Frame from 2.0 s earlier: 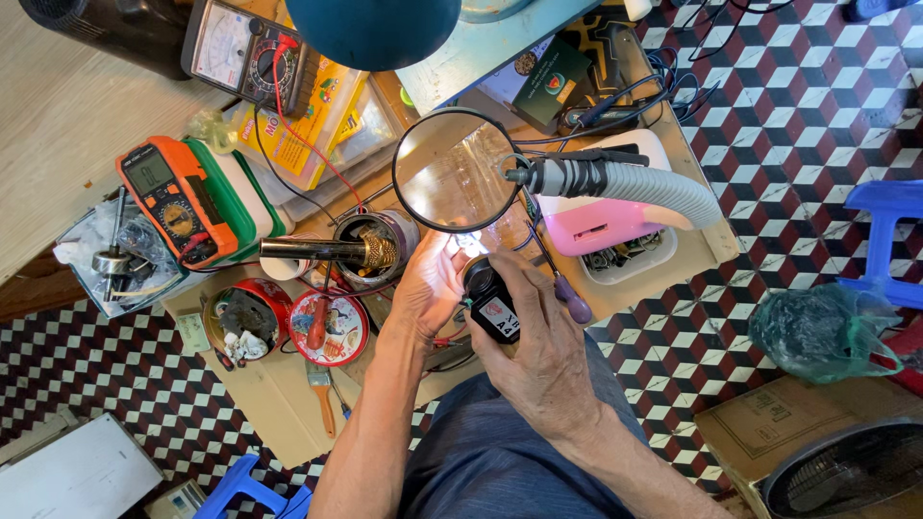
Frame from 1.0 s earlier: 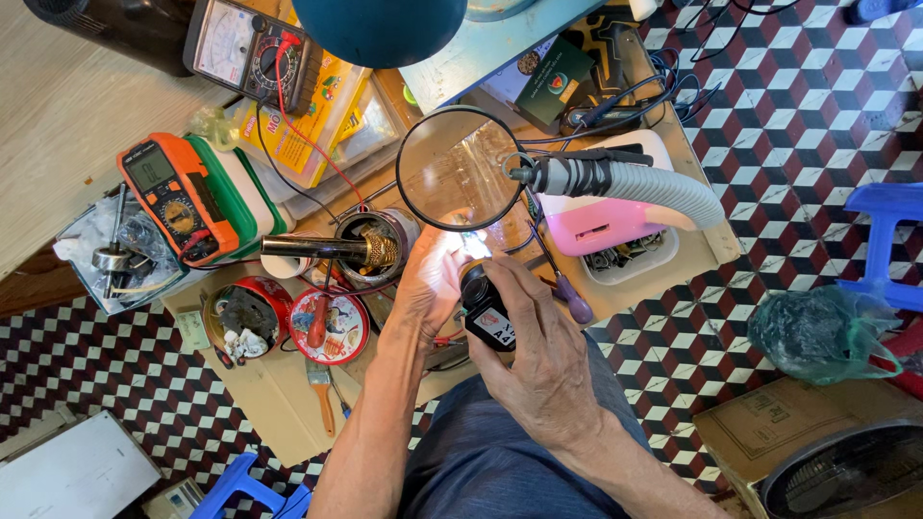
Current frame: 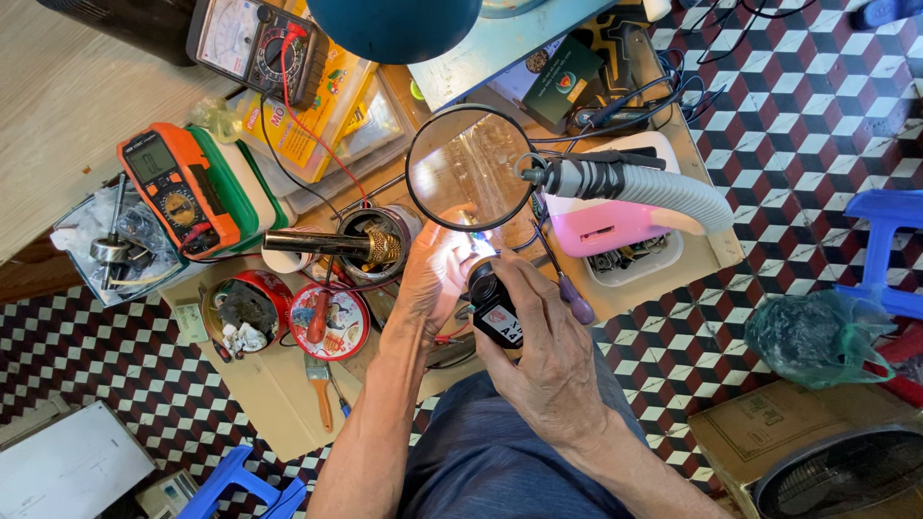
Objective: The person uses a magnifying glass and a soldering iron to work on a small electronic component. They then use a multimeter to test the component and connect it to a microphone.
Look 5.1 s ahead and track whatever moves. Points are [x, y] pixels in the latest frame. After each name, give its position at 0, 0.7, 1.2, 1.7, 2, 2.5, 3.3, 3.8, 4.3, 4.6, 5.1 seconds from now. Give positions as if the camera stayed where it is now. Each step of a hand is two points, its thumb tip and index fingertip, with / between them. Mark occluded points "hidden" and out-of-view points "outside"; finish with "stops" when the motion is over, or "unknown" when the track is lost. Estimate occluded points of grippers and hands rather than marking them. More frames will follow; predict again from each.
left hand: [451, 221]/[468, 211] [455, 224]/[466, 213] [455, 225]/[464, 215] [449, 221]/[463, 217] [442, 220]/[457, 212] [442, 221]/[452, 215] [440, 218]/[451, 216] [442, 219]/[450, 218] [440, 219]/[451, 220] [440, 221]/[449, 221] [440, 225]/[445, 225]

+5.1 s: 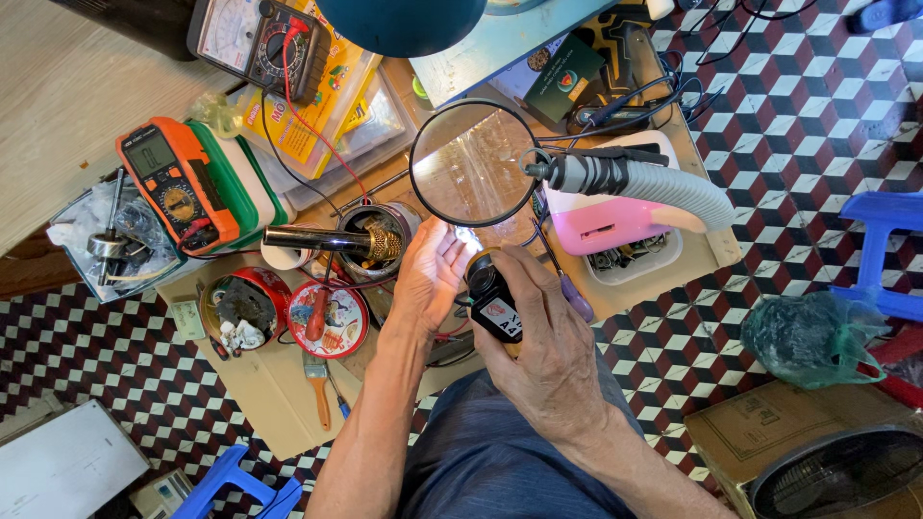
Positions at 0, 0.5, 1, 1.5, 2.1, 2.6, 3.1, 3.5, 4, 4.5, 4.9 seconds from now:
small black flashlight with white label: [495, 300] [494, 307] [536, 274] [499, 223] [503, 202] [495, 197] [482, 196] stops
green-tipped metal XLR plug with cable: [466, 236] [461, 236] [414, 223] [414, 237] [421, 250] [427, 250] [428, 248] [421, 247] [421, 255] [420, 252] [437, 248]
black microphone with gold mesh head: [333, 241] [333, 241] [333, 241] [333, 241] [333, 241] [333, 241] [333, 241] [333, 241] [333, 241] [333, 241] [341, 208]
left hand: [437, 222]/[441, 222] [434, 222]/[445, 215] [422, 239]/[415, 216] [424, 248]/[413, 230] [430, 253]/[419, 241] [434, 249]/[422, 244] [437, 250]/[423, 244] [440, 258]/[422, 245] [429, 260]/[416, 252] [421, 263]/[414, 249] [346, 193]/[342, 188]
right hand: [476, 323]/[503, 256] [476, 320]/[508, 258] [525, 286]/[556, 235] [495, 234]/[515, 198] [505, 215]/[514, 204] [504, 219]/[507, 186] [460, 249]/[460, 220] [424, 272]/[404, 245] [445, 283]/[445, 249] [428, 275]/[428, 250] [431, 270]/[436, 245]

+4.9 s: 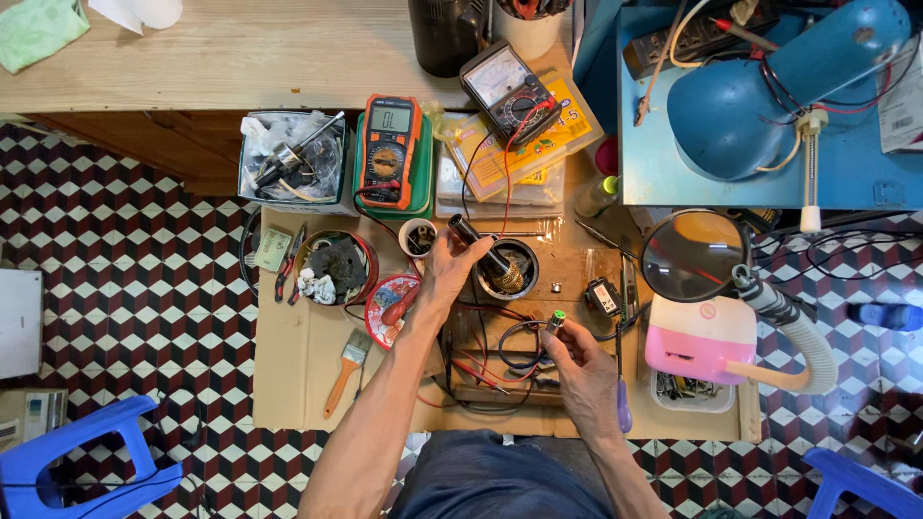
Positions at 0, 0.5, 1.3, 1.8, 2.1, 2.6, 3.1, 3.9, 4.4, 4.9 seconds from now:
black microphone with gold mesh head: [485, 252] [498, 273] [518, 281] [530, 275] [532, 276] [544, 274] [548, 282] [554, 268] [555, 279] [549, 276]
left hand: [489, 241]/[472, 233] [506, 285]/[494, 261] [526, 287]/[513, 265] [533, 281]/[523, 263] [536, 283]/[520, 266] [545, 283]/[518, 269] [551, 293]/[521, 277] [540, 290]/[529, 265] [541, 308]/[529, 281] [542, 311]/[531, 284]
right hand: [547, 338]/[550, 318] [547, 334]/[553, 317] [540, 352]/[545, 330] [546, 348]/[546, 328] [549, 344]/[550, 324] [553, 341]/[550, 324] [555, 337]/[553, 321] [561, 333]/[557, 315] [564, 322]/[580, 304] [558, 323]/[573, 305]

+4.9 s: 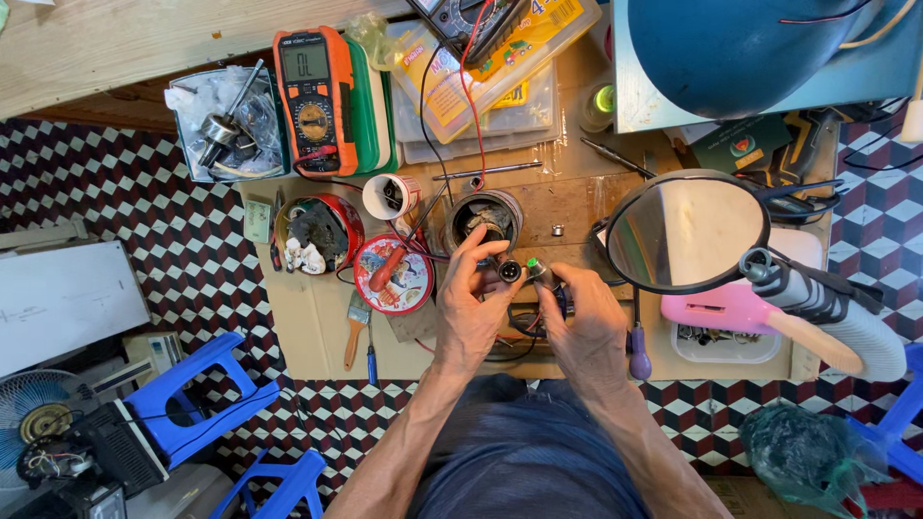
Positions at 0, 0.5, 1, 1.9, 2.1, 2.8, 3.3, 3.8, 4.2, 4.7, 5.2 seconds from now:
green-tipped metal XLR plug with cable: [539, 272] [552, 269] [558, 270] [580, 263] [586, 271] [583, 270] [571, 260] [572, 259] [570, 259] [573, 256] [579, 259]
black microphone with gold mesh head: [498, 257] [488, 246] [494, 255] [512, 175] [513, 173] [516, 186] [530, 191] [527, 205] [532, 206] [542, 207] [532, 178]
left hand: [519, 278]/[504, 245] [501, 264]/[494, 241] [488, 260]/[494, 260] [526, 200]/[536, 195] [525, 203]/[539, 195] [531, 213]/[542, 204] [527, 197]/[547, 200] [523, 195]/[531, 203] [532, 190]/[536, 199] [543, 177]/[545, 192] [532, 151]/[540, 172]
right hand: [541, 289]/[556, 268] [546, 288]/[564, 266] [544, 286]/[566, 266] [565, 279]/[581, 262] [563, 277]/[582, 263] [566, 267]/[580, 259] [556, 280]/[573, 265] [557, 280]/[573, 256] [556, 278]/[570, 257] [559, 276]/[573, 255] [563, 275]/[580, 258]

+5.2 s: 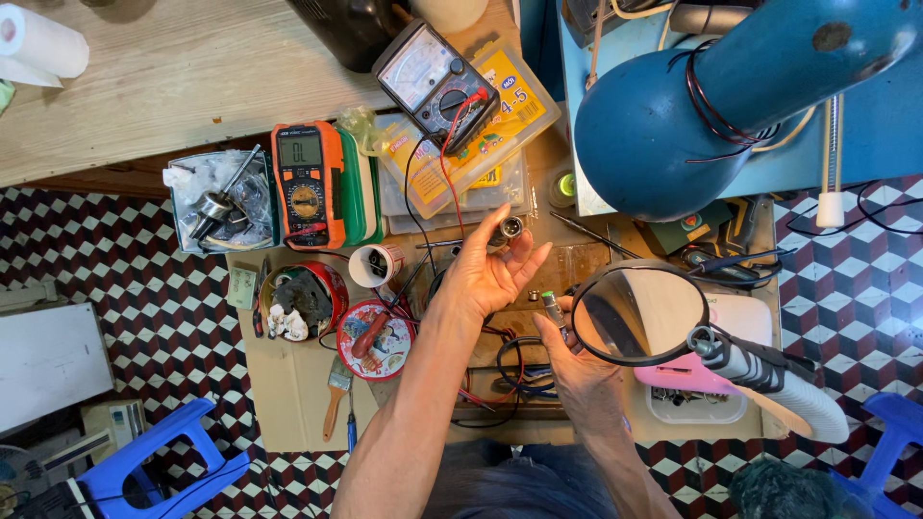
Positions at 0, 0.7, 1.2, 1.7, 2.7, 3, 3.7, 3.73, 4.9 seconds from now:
green-tipped metal XLR plug with cable: [552, 307] [558, 296] [559, 295] [553, 292] [541, 301] [542, 300] [522, 295] stops
black microphone with gold mesh head: [506, 232] [499, 233] [498, 230] [487, 221] [464, 226] [456, 234] [456, 246] [457, 244] [482, 292]
left hand: [505, 208]/[513, 226] [500, 212]/[521, 230] [497, 216]/[507, 231] [498, 229]/[510, 236] [494, 255]/[497, 240] [487, 271]/[489, 248] [496, 297]/[480, 266] [497, 297]/[481, 267] [482, 288]/[495, 296]
right hand: [539, 323]/[553, 307] [540, 317]/[556, 297] [544, 315]/[556, 297] [545, 313]/[551, 295] [540, 321]/[540, 301] [542, 313]/[548, 293] [524, 300]/[531, 282] [524, 300]/[531, 281] [522, 311]/[532, 282]

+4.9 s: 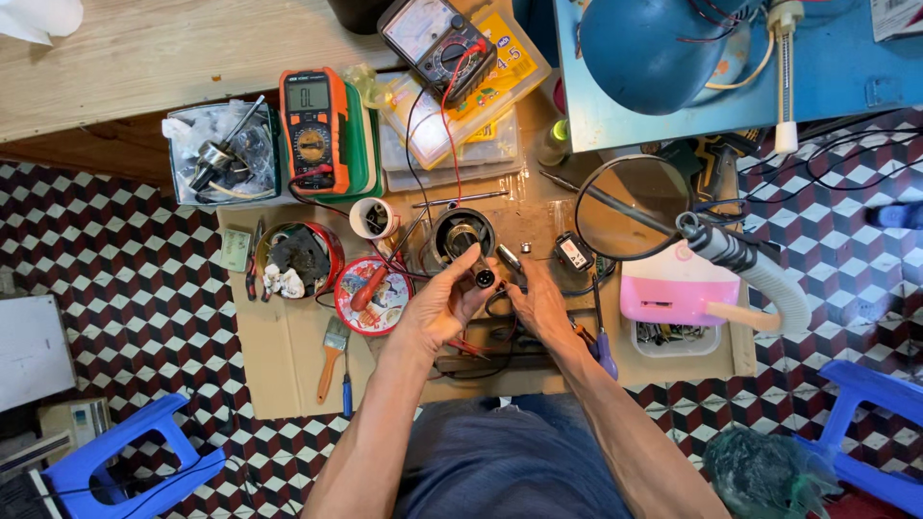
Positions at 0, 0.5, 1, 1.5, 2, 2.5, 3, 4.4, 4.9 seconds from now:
green-tipped metal XLR plug with cable: [509, 259] [502, 267] [503, 274] [504, 276] [500, 271] [500, 271] [503, 263] [454, 306] [454, 306]
black microphone with gold mesh head: [472, 257] [457, 259] [452, 258] [455, 260] [453, 261] [453, 260] [456, 270] [396, 297] [396, 297]
left hand: [472, 251]/[484, 261] [458, 247]/[468, 256] [445, 244]/[465, 257] [447, 247]/[465, 259] [444, 253]/[470, 263] [446, 251]/[465, 260] [449, 265]/[471, 278] [482, 339]/[515, 330] [491, 357]/[514, 345]
right hand: [507, 287]/[516, 261] [509, 299]/[520, 269] [513, 309]/[531, 275] [515, 311]/[536, 278] [522, 313]/[543, 281] [520, 314]/[543, 283] [515, 272]/[522, 257] [487, 406]/[495, 373] [591, 403]/[588, 374]

